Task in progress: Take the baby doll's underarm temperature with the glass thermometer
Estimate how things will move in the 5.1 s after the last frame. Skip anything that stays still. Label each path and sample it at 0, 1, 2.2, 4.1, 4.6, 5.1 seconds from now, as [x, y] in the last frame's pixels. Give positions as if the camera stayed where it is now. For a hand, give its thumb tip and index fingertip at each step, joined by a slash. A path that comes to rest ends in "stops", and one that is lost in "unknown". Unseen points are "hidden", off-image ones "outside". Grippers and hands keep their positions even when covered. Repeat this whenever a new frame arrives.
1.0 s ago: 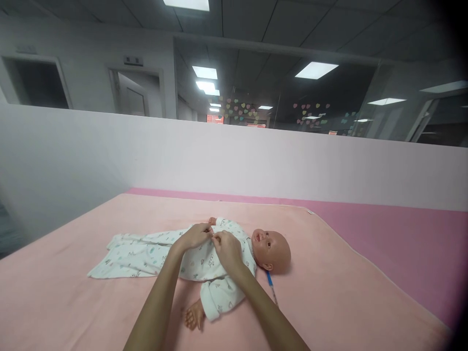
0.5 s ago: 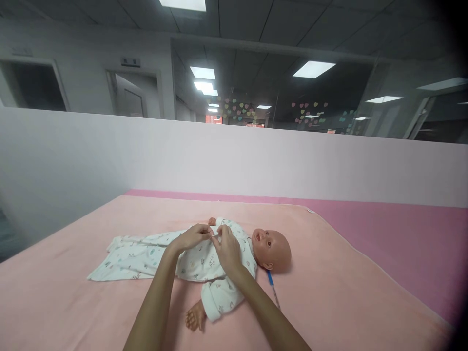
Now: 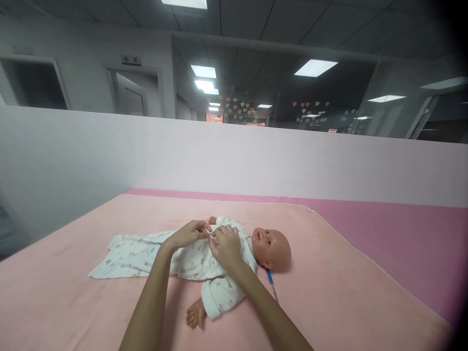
glass thermometer with blue end: [273, 287] [278, 295] [298, 251] [302, 258] [306, 261] [310, 265]
baby doll: [230, 255] [230, 255] [219, 255] [218, 262] [220, 262] [221, 273]
doll's white patterned onesie: [201, 256] [205, 256] [195, 255] [191, 261] [197, 262] [197, 273]
left hand: [210, 234]/[211, 233] [219, 227]/[215, 228] [134, 244]/[125, 248] [163, 249]/[166, 238] [201, 242]/[198, 237] [196, 251]/[195, 244]
right hand: [212, 238]/[212, 238] [276, 284]/[278, 288] [293, 245]/[293, 247] [285, 249]/[293, 245] unknown

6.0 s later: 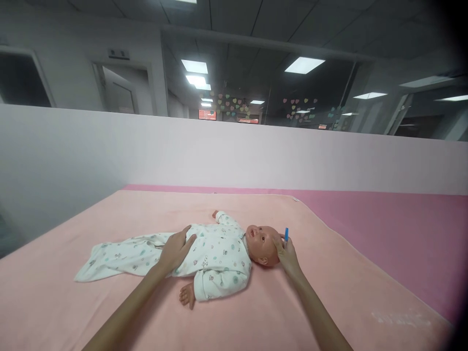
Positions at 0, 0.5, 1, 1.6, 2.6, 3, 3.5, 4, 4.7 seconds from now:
glass thermometer with blue end: [286, 240] [286, 239] [286, 231] [249, 209] [245, 205] [239, 210] [234, 221] [237, 219] [253, 217]
left hand: [194, 235]/[192, 226] [198, 289]/[200, 276] [211, 312]/[205, 306] [231, 228]/[227, 233] [235, 214]/[235, 215] [226, 207]/[226, 206] [230, 208]/[230, 199] [238, 219]/[239, 221] [227, 239]/[234, 237]
right hand: [273, 237]/[277, 235] [280, 234]/[276, 234] [281, 228]/[275, 231] [246, 208]/[242, 207] [249, 204]/[247, 201] [253, 213]/[252, 213] [240, 220]/[237, 218] [249, 205]/[249, 207] [261, 197]/[259, 202]

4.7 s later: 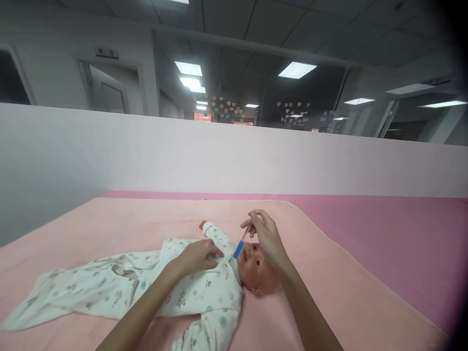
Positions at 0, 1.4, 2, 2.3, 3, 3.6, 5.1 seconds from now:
glass thermometer with blue end: [244, 238] [225, 236] [223, 240] [221, 239] hidden hidden hidden
left hand: [213, 262]/[223, 258] [216, 225]/[217, 225] [208, 221]/[214, 220] [209, 221]/[213, 221] [196, 239]/[203, 229] [213, 221]/[217, 221] [160, 266]/[175, 268]
right hand: [253, 211]/[251, 217] [226, 232]/[229, 232] [229, 237]/[225, 239] [231, 239]/[227, 241] [230, 244]/[225, 244] [227, 242]/[224, 242] unknown

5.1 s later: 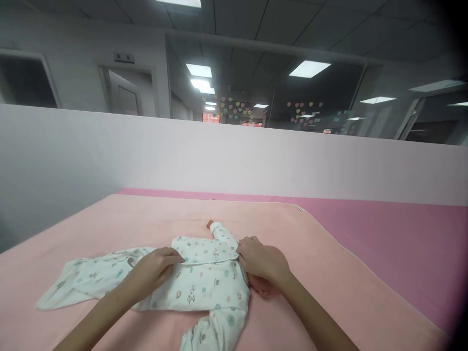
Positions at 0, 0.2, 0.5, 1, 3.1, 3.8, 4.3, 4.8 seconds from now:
left hand: [172, 261]/[186, 263] [169, 257]/[181, 258] [209, 259]/[217, 247] [231, 276]/[240, 263] [233, 276]/[238, 262] [231, 278]/[239, 262] stops

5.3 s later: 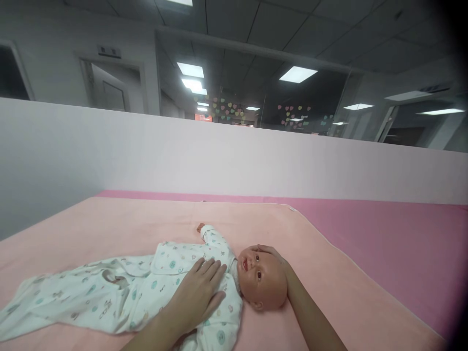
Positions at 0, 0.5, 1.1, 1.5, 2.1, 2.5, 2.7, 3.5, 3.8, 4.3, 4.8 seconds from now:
glass thermometer with blue end: hidden hidden hidden hidden hidden [215, 245] [215, 247] [214, 260] [224, 263] [223, 257] [212, 241]
doll's white patterned onesie: [171, 287] [171, 287] [171, 287] [170, 291] [174, 291] [174, 290] [173, 291] [165, 292] [167, 296] stops
left hand: [222, 292]/[230, 267] [205, 270]/[210, 263] [199, 268]/[203, 267] [205, 270]/[210, 267] [205, 254]/[208, 261] [217, 224]/[220, 227] [206, 229]/[215, 229] [172, 250]/[197, 245] [155, 275]/[174, 278] [207, 273]/[212, 271] [191, 225]/[201, 221]
right hand: [257, 245]/[251, 250] [261, 223]/[257, 219] [228, 272]/[222, 275] unknown

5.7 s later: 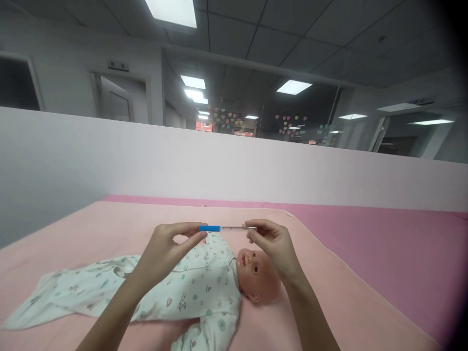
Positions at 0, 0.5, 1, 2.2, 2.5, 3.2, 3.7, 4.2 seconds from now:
glass thermometer with blue end: [227, 228] [223, 230] [221, 229] [217, 227] [218, 227] [231, 236] [286, 243] [304, 316]
left hand: [203, 235]/[208, 226] [201, 235]/[204, 223] [198, 234]/[201, 222] [194, 232]/[197, 221] [196, 232]/[198, 222] [212, 248]/[218, 242] [195, 241]/[199, 231] [201, 245]/[204, 238]
right hand: [250, 231]/[246, 225] [249, 233]/[245, 225] [249, 231]/[247, 226] [249, 233]/[246, 228] [249, 232]/[246, 228] [260, 225]/[253, 223] [309, 261]/[310, 261] [316, 334]/[315, 341]

